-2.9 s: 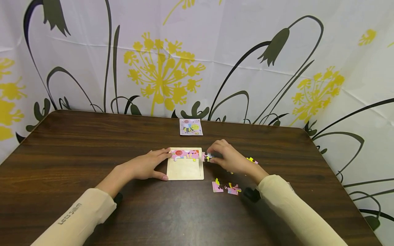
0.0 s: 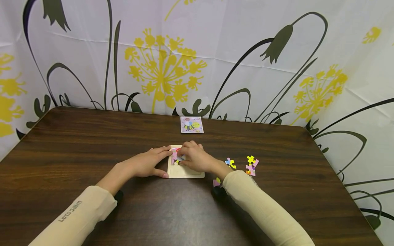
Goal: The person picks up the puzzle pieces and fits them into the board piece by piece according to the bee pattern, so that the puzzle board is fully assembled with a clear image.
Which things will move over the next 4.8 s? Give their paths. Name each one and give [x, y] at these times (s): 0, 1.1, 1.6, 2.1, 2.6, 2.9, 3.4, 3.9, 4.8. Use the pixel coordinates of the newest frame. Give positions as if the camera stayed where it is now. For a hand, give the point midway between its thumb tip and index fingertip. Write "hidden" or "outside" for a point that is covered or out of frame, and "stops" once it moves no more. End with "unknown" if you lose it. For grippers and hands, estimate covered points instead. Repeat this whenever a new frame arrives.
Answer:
right hand: [171, 161] [174, 159] [192, 156] [214, 158] [224, 162] stops

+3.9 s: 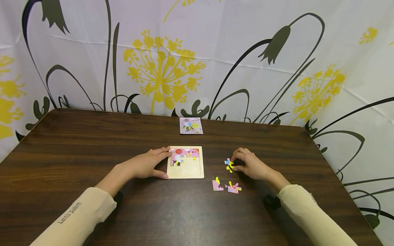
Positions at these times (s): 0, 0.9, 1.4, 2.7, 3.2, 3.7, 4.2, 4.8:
puzzle piece with blue wing and yellow-black stripes: [230, 165] [230, 163] [230, 163] [209, 154] [190, 160] [186, 161] stops
right hand: [224, 165] [224, 164] [224, 163] [204, 155] [187, 158] [182, 160] stops

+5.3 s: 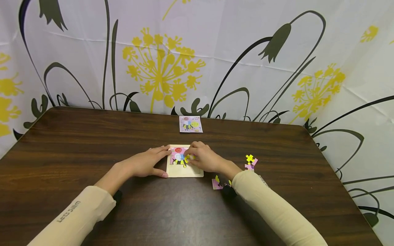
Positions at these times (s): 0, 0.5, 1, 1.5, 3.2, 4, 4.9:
right hand: [179, 160] [179, 160] [179, 161] [180, 161] [244, 157] [246, 159] [246, 160]

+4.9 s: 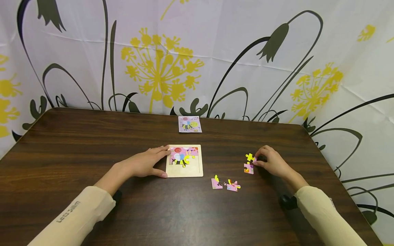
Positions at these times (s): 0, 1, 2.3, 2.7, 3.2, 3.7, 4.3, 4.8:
puzzle piece with yellow bee face: [252, 158] [251, 155] [218, 148] [203, 154] [193, 159] stops
right hand: [246, 160] [245, 157] [213, 150] [198, 154] [189, 159] stops

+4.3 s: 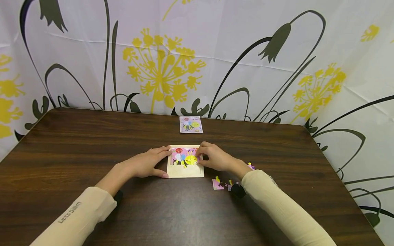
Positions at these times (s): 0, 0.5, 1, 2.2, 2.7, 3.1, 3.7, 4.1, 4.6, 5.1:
right hand: [189, 161] [190, 160] [190, 160] [188, 160] [196, 161] [206, 168] [213, 183] stops

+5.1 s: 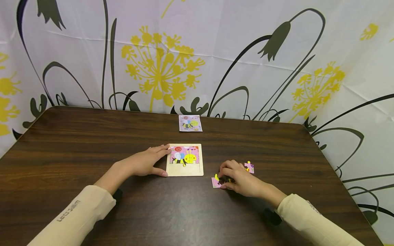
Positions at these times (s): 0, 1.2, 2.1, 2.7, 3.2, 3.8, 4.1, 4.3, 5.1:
pink corner puzzle piece with yellow tab: [217, 182] [211, 168] [180, 167] [175, 168] stops
right hand: [212, 183] [207, 168] [177, 167] [171, 168] stops

